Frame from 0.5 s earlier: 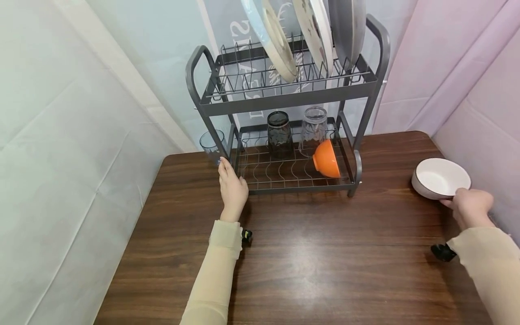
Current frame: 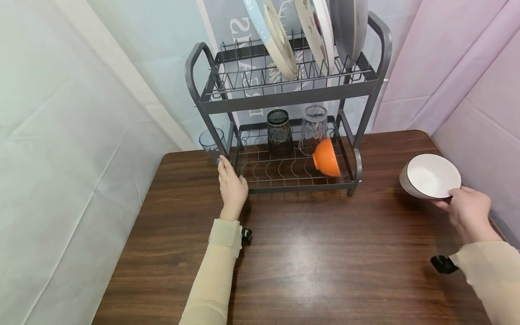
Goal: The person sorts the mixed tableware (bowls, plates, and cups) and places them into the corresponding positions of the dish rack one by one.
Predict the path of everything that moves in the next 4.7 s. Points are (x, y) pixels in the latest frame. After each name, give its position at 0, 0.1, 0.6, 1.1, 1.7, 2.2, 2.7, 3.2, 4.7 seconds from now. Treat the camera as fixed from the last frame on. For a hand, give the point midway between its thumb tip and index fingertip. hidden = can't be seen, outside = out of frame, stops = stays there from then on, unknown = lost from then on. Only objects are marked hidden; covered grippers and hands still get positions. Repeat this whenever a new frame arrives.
white ribbed bowl with dark rim: (431, 177) (426, 176) (384, 176) (331, 194) (314, 201) (302, 191) (291, 171) (290, 162) (303, 159)
left hand: (233, 165) (233, 164) (240, 168) (304, 195) (311, 201) (301, 192) (292, 170) (298, 159) (314, 158)
right hand: (455, 185) (450, 183) (411, 183) (357, 196) (337, 201) (367, 157) (364, 151) stops

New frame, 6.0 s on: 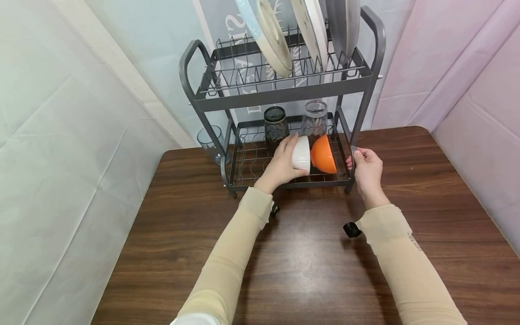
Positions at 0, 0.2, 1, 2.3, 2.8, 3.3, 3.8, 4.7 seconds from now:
left hand: (308, 152) (307, 152) (265, 155) (203, 151) (210, 147) (211, 147) (214, 150) (212, 153)

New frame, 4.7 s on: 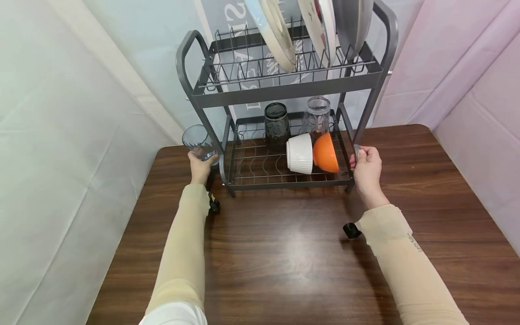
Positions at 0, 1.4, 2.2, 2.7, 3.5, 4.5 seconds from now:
blue-tinted clear tumbler: (200, 145) (181, 161) (178, 173) (199, 177) (221, 168) (245, 160)
left hand: (209, 151) (192, 165) (194, 177) (211, 183) (224, 180) (235, 168)

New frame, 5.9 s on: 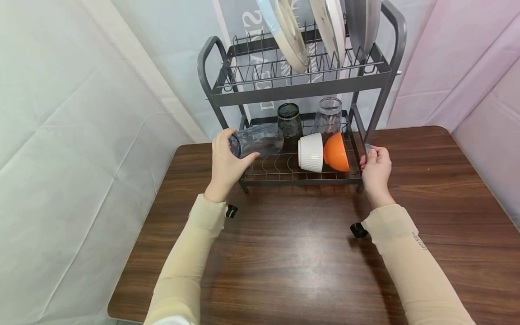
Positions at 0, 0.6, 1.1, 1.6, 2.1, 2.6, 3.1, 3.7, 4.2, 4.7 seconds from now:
blue-tinted clear tumbler: (256, 141) (262, 138) (261, 135) (262, 132) stops
left hand: (250, 140) (262, 124) (267, 119) (269, 113) (268, 113) (270, 113) (270, 112) (269, 112) stops

